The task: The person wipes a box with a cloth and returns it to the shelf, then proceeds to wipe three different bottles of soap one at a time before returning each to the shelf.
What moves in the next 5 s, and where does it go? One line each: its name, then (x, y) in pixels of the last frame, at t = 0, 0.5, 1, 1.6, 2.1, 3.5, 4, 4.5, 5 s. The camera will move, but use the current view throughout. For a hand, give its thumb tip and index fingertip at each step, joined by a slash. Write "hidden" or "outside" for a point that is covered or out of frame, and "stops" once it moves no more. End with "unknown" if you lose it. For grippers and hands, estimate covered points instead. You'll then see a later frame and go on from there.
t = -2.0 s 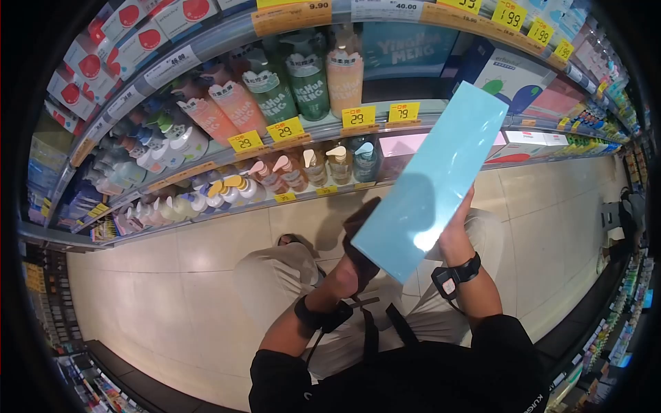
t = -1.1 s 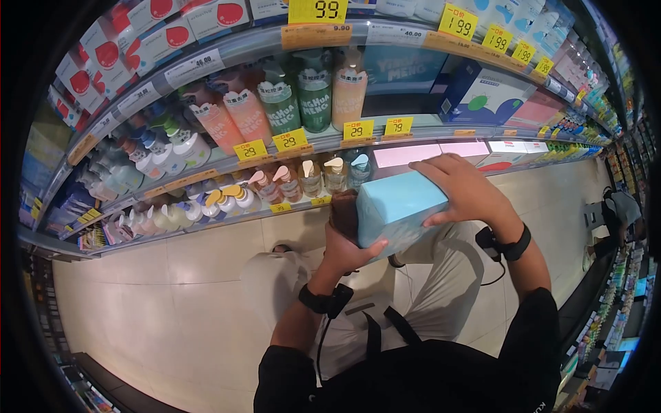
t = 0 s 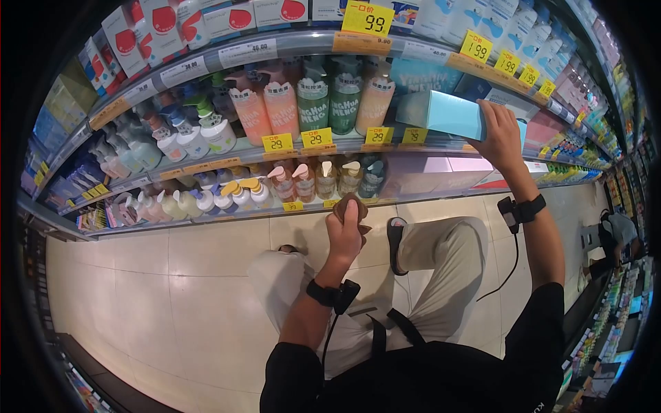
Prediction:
teal Ying Hua Meng box: (454, 117) (443, 111) (435, 105) (429, 103) (426, 105) (434, 105) stops
brown cloth: (351, 210) (359, 209) (365, 212) (378, 212) (379, 214) (373, 204) (375, 209) (355, 227) (353, 223)
left hand: (352, 199)/(363, 213) (362, 199)/(370, 214) (369, 200)/(377, 214) (387, 210)/(387, 220) (389, 213)/(388, 222) (372, 223)/(365, 193) (349, 215)/(346, 187) (254, 203)/(248, 201) (264, 187)/(254, 188)
right hand: (472, 135)/(479, 101) (463, 127)/(469, 94) (447, 117)/(449, 83) (441, 99)/(446, 70) (445, 100)/(446, 77) (378, 217)/(378, 188) (380, 213)/(371, 191) (360, 235)/(348, 218) (358, 234)/(347, 212)

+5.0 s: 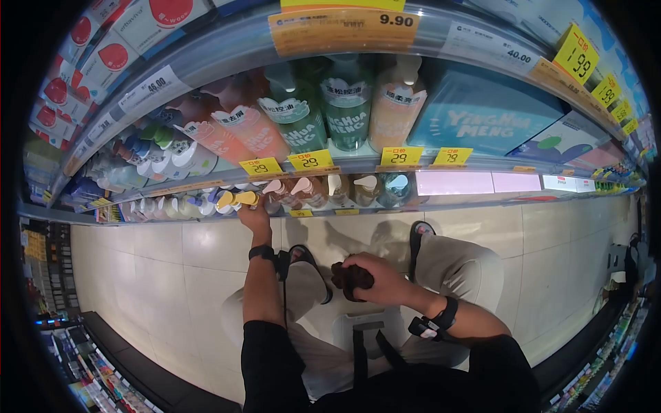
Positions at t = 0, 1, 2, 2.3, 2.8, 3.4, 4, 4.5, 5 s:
brown cloth: (352, 279) (371, 287) (393, 258) (402, 274) (416, 256) (427, 269) (408, 256) (381, 266) (386, 271)
white soap bottle with yellow pump: (251, 201) (350, 291) (372, 242) (384, 267) (394, 261) (397, 282) (386, 264) (353, 248) (352, 260)
left hand: (264, 197)/(253, 196) (340, 261)/(337, 239) (389, 272)/(361, 227) (397, 312)/(379, 240) (403, 289)/(381, 241) (386, 310)/(403, 260) (403, 287)/(384, 239) (365, 273)/(363, 228) (348, 272)/(360, 225)
right hand: (356, 292)/(346, 265) (357, 299)/(348, 259) (384, 255)/(381, 232) (394, 266)/(387, 245) (409, 246)/(405, 231) (431, 263)/(397, 245) (401, 248)/(399, 237) (365, 294)/(385, 225) (384, 296)/(379, 240)

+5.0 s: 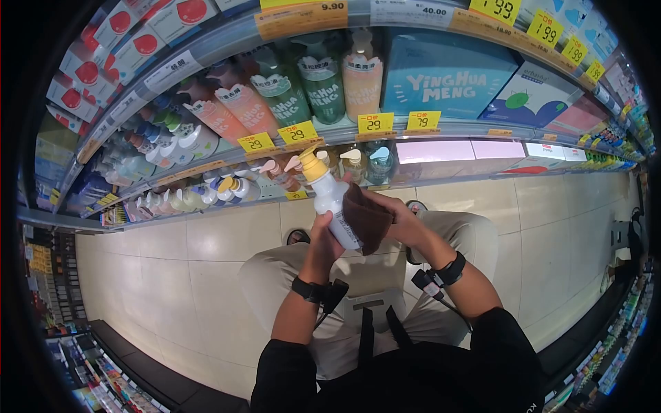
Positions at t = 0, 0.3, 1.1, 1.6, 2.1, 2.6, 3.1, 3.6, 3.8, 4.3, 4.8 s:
brown cloth: (367, 218) (363, 239) (371, 217) (374, 246) (357, 239) (362, 262) (353, 234) (365, 246) (370, 234) (365, 250) (362, 231)
white soap bottle with yellow pump: (334, 206) (349, 206) (346, 197) (350, 217) (340, 221) (342, 242) (339, 222) (328, 228) (327, 227) (333, 235) (323, 226)
left hand: (328, 212)/(341, 179) (333, 212)/(350, 185) (361, 230)/(342, 183) (334, 221)/(328, 177) (345, 212)/(335, 198) (350, 229)/(342, 214) (340, 207)/(329, 201) (294, 195)/(298, 193) (293, 194)/(298, 194) (312, 199)/(314, 199) (288, 197)/(294, 197)
right hand: (366, 240)/(359, 192) (356, 252)/(352, 203) (362, 239)/(359, 197) (363, 263)/(345, 210) (349, 260)/(345, 210) (351, 276)/(334, 226) (344, 251)/(352, 206) (352, 249)/(351, 228) (357, 243)/(353, 228) (356, 254)/(349, 229) (354, 243)/(343, 215)

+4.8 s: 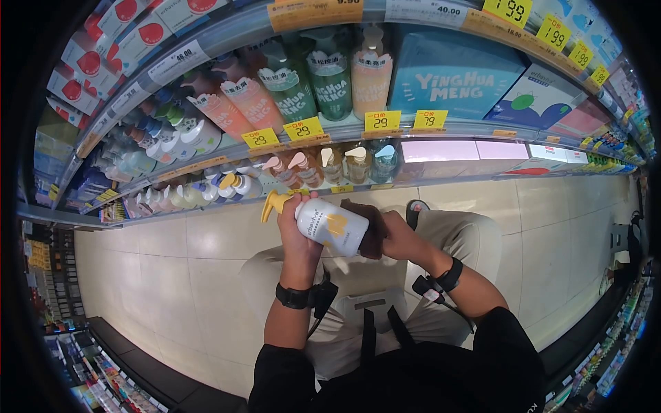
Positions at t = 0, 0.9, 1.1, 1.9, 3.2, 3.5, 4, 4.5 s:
brown cloth: (369, 229) (370, 227) (374, 232) (368, 252) (373, 266) (373, 267) (370, 265) (368, 253)
white soap bottle with yellow pump: (328, 224) (331, 221) (334, 224) (346, 235) (348, 250) (347, 249) (344, 244) (342, 236)
left hand: (293, 194)/(300, 194) (298, 193)/(302, 195) (304, 194)/(307, 195) (345, 212)/(334, 203) (347, 229)/(339, 210) (346, 226)/(338, 209) (341, 219)/(333, 207) (335, 208)/(326, 202)
right hand: (360, 242)/(350, 214) (360, 241)/(353, 214) (363, 248)/(354, 219) (358, 268)/(347, 241) (357, 279)/(337, 253) (359, 281)/(337, 248) (360, 281)/(338, 238) (362, 260)/(355, 232)

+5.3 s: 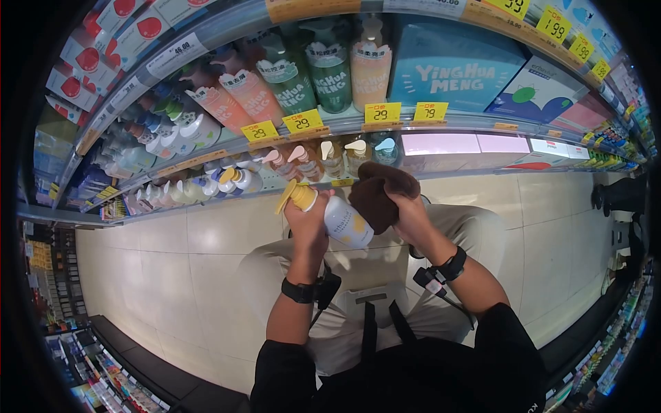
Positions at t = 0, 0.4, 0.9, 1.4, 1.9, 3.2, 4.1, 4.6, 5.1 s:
brown cloth: (381, 194) (360, 206) (370, 219) (365, 221) (378, 202) (373, 224) (372, 214) (379, 245) (369, 230)
white soap bottle with yellow pump: (343, 220) (337, 215) (343, 225) (338, 230) (345, 216) (337, 226) (357, 231) (341, 241) (345, 242)
left hand: (326, 192)/(316, 189) (327, 189)/(315, 186) (337, 203)/(324, 192) (328, 203)/(319, 195) (333, 192)/(325, 188) (311, 193)/(308, 188) (351, 204)/(341, 197) (317, 203)/(316, 191) (335, 203)/(331, 197)
right hand: (383, 191)/(376, 175) (369, 215)/(357, 207) (363, 245)/(347, 199) (357, 241)/(349, 216) (405, 180)/(380, 176) (363, 208)/(354, 219) (359, 196)/(353, 198) (363, 228)/(341, 241) (361, 240)/(344, 219)

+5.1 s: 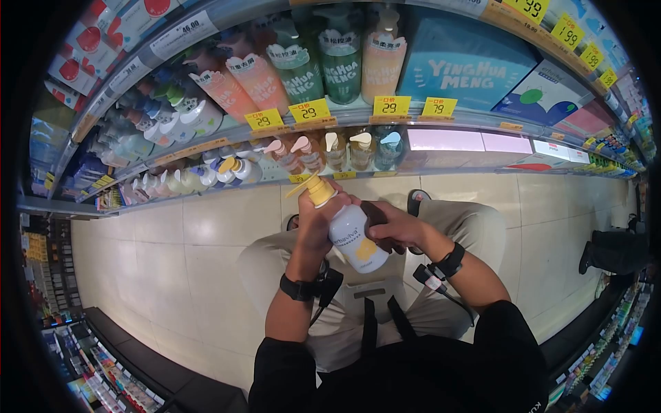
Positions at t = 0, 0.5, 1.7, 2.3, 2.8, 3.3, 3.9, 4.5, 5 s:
brown cloth: (376, 224) (362, 215) (310, 204) (365, 188) (364, 202) (341, 243) (286, 383) (229, 345) (294, 364)
white soap bottle with yellow pump: (353, 235) (346, 209) (210, 214) (255, 171) (258, 164) (262, 168) stops
left hand: (343, 196)/(338, 189) (351, 189)/(338, 186) (184, 200)/(181, 189) (252, 165)/(240, 165) (266, 158)/(248, 165) (287, 246)/(282, 222) (287, 391)/(275, 369) (211, 343)/(213, 332) (272, 362)/(277, 355)
right hand: (369, 234)/(350, 212) (349, 235)/(360, 193) (302, 216)/(301, 196) (363, 198)/(361, 173) (366, 212)/(360, 185) (340, 257)/(325, 235) (315, 380)/(277, 363) (196, 182)/(195, 161) (340, 264)/(336, 241)

